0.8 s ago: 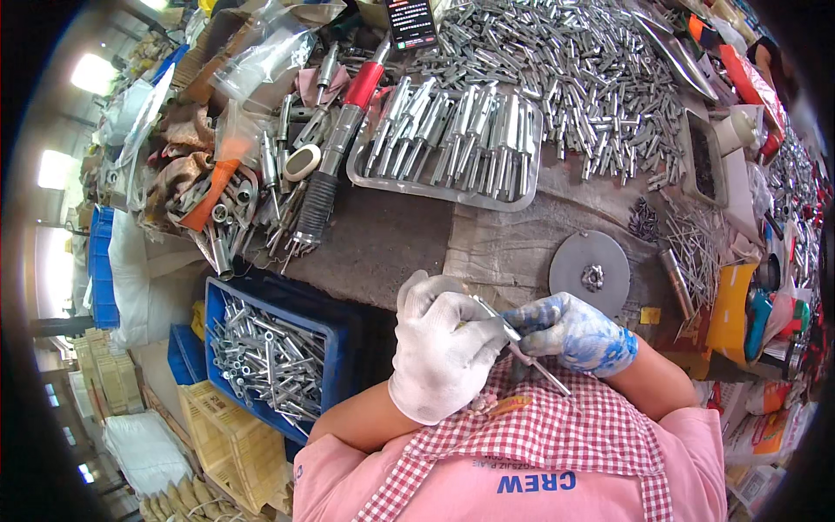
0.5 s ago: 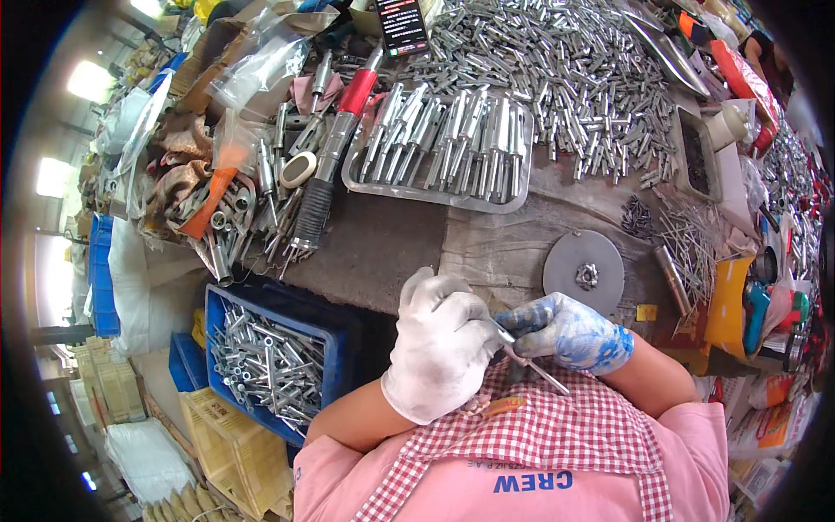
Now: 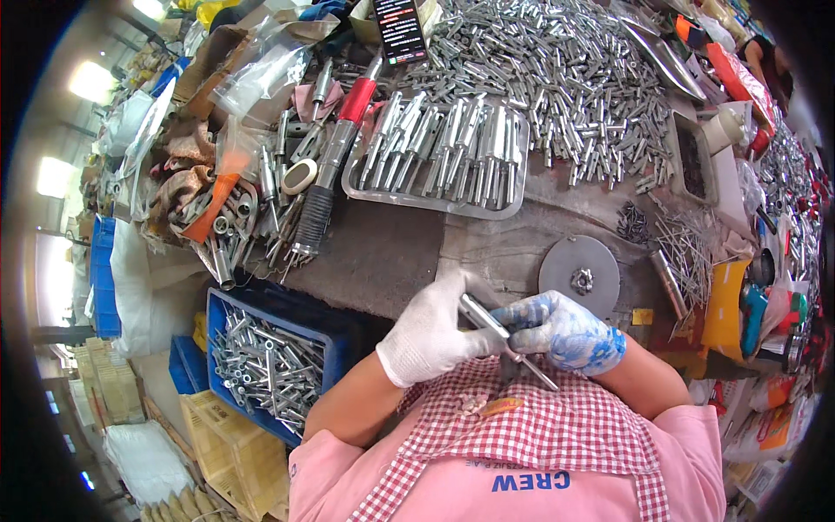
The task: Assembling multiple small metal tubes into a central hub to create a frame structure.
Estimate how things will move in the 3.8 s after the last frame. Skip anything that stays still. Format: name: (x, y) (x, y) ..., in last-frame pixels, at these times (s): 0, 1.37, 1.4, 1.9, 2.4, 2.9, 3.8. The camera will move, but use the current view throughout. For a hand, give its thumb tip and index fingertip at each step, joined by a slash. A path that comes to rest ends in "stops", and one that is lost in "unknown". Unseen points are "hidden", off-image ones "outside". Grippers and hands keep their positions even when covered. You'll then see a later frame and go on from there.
silver metal tube with jointed rod: (502, 335) (521, 319) (521, 320) (536, 293) (580, 292) (589, 252) (555, 222)
left hand: (504, 344)/(482, 300) (484, 277)/(494, 284) (486, 278)/(494, 284) (510, 253)/(510, 231) (567, 279)/(542, 202) (486, 288)/(486, 272) (545, 298)/(528, 260)
right hand: (511, 345)/(484, 329) (529, 324)/(507, 307) (530, 324)/(507, 307) (552, 313)/(518, 272) (601, 346)/(550, 278) (601, 298)/(575, 244) (545, 254)/(539, 207)

